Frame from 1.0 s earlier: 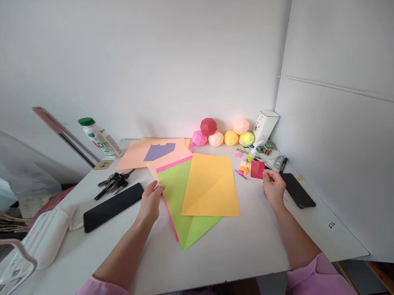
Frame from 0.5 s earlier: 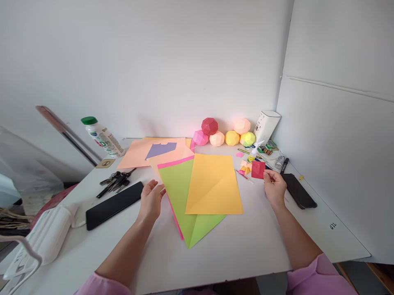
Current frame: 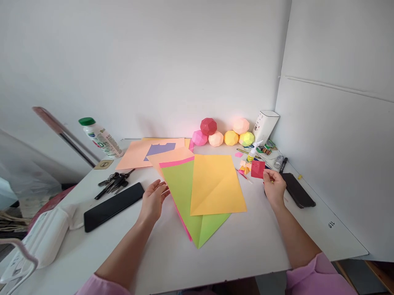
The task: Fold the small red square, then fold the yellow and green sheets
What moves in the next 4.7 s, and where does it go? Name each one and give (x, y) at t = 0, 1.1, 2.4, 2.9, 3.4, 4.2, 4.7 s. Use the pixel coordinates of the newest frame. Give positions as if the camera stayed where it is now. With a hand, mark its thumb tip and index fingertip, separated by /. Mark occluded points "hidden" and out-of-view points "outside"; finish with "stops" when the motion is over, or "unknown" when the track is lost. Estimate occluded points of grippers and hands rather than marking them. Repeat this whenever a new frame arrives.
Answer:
small red paper square: (258, 169) (263, 170) (205, 222) (203, 221) (204, 223) (207, 217) (208, 216)
left hand: (165, 185)/(161, 180) (171, 186)/(169, 181) (210, 220)/(211, 228) (207, 215)/(211, 229) (203, 210)/(213, 227) (207, 217)/(212, 227) (207, 213)/(206, 223)
right hand: (265, 172)/(263, 170) (269, 173)/(267, 172) (215, 226)/(207, 222) (216, 217)/(213, 219) (214, 226)/(206, 219) (211, 227)/(207, 226) (213, 222)/(211, 222)

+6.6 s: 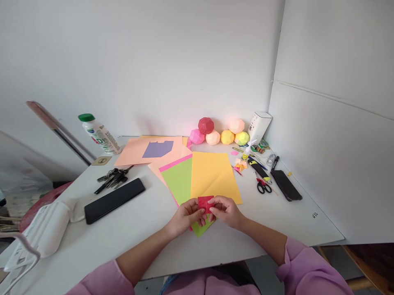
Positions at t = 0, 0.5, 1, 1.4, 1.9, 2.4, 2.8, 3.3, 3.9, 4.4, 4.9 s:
small red paper square: (206, 204) (207, 211) (205, 213) (205, 213) (205, 214) (206, 216) (209, 216) (209, 221) (208, 211) (208, 209) (207, 207)
left hand: (206, 210)/(206, 209) (205, 208)/(205, 208) (206, 208)/(205, 212) (204, 206)/(203, 213) (203, 205)/(203, 214) (205, 209)/(203, 218) (208, 216)/(202, 224) (208, 214)/(202, 226) (206, 209)/(202, 220) (205, 205)/(203, 214) (204, 207)/(203, 214)
right hand: (211, 209)/(209, 205) (211, 215)/(206, 211) (209, 215)/(205, 213) (210, 216)/(206, 215) (213, 213)/(208, 212) (212, 211)/(209, 212) (213, 208)/(211, 209) (213, 213)/(208, 212) (213, 210)/(210, 208) (209, 221)/(207, 209) (211, 217)/(208, 210)

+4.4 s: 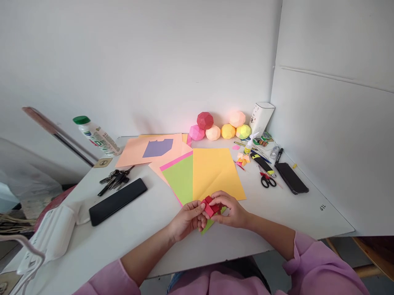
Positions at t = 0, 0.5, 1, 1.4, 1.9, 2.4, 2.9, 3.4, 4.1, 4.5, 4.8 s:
left hand: (207, 203)/(206, 212) (207, 205)/(206, 212) (208, 207)/(205, 214) (210, 210)/(210, 217) (212, 214)/(211, 220) (209, 207)/(208, 217) (208, 207)/(206, 216) (211, 212)/(207, 220) (209, 212)/(208, 220) (212, 215)/(210, 221) (213, 215)/(210, 219)
right hand: (212, 219)/(210, 207) (214, 215)/(211, 208) (214, 209)/(214, 210) (213, 212)/(212, 211) (212, 213)/(213, 208) (214, 207)/(213, 206) (216, 208)/(212, 204) (218, 206)/(218, 208) (215, 216)/(211, 209) (213, 214)/(212, 210) (213, 211)/(211, 209)

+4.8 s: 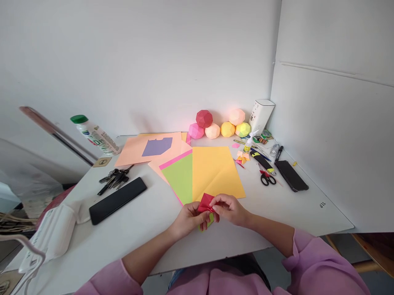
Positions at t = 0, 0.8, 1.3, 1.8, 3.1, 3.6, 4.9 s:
left hand: (212, 213)/(210, 217) (212, 210)/(208, 219) (213, 213)/(210, 216) (207, 204)/(203, 209) (208, 207)/(208, 204) (209, 211)/(207, 197) (210, 209)/(208, 206)

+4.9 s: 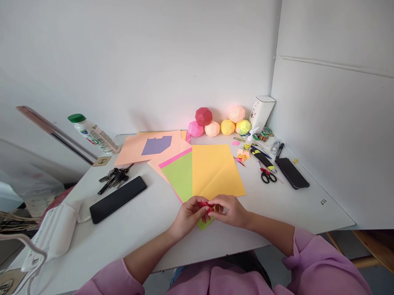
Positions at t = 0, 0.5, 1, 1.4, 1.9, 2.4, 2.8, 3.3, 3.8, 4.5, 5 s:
left hand: (210, 207)/(208, 205) (208, 208)/(208, 211) (201, 200)/(208, 207) (210, 207)/(210, 219) (214, 216)/(213, 218) (207, 203)/(209, 207) (208, 206)/(209, 205) (210, 212)/(213, 199) (208, 208)/(209, 196) (210, 205)/(205, 216) (209, 205)/(205, 215)
right hand: (209, 213)/(208, 208) (212, 207)/(212, 209) (219, 209)/(211, 211) (210, 215)/(209, 215) (210, 213)/(212, 210) (214, 207)/(213, 210) (213, 210)/(209, 211) (211, 208)/(211, 208) (209, 210)/(215, 212) (213, 221)/(211, 222) (212, 219)/(210, 221)

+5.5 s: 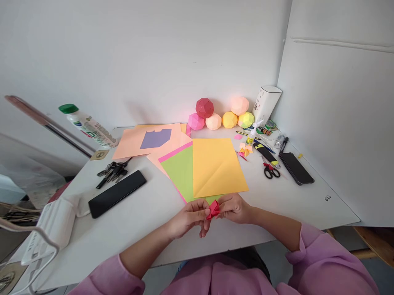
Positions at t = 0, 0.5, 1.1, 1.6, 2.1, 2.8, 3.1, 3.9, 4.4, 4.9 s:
right hand: (216, 218)/(213, 220) (216, 217)/(213, 222) (214, 213)/(215, 216) (214, 209)/(213, 210) (216, 208)/(215, 201) (216, 206)/(216, 203) (216, 208)/(214, 208) (214, 206)/(213, 206) (212, 211)/(216, 213) (213, 214)/(220, 216)

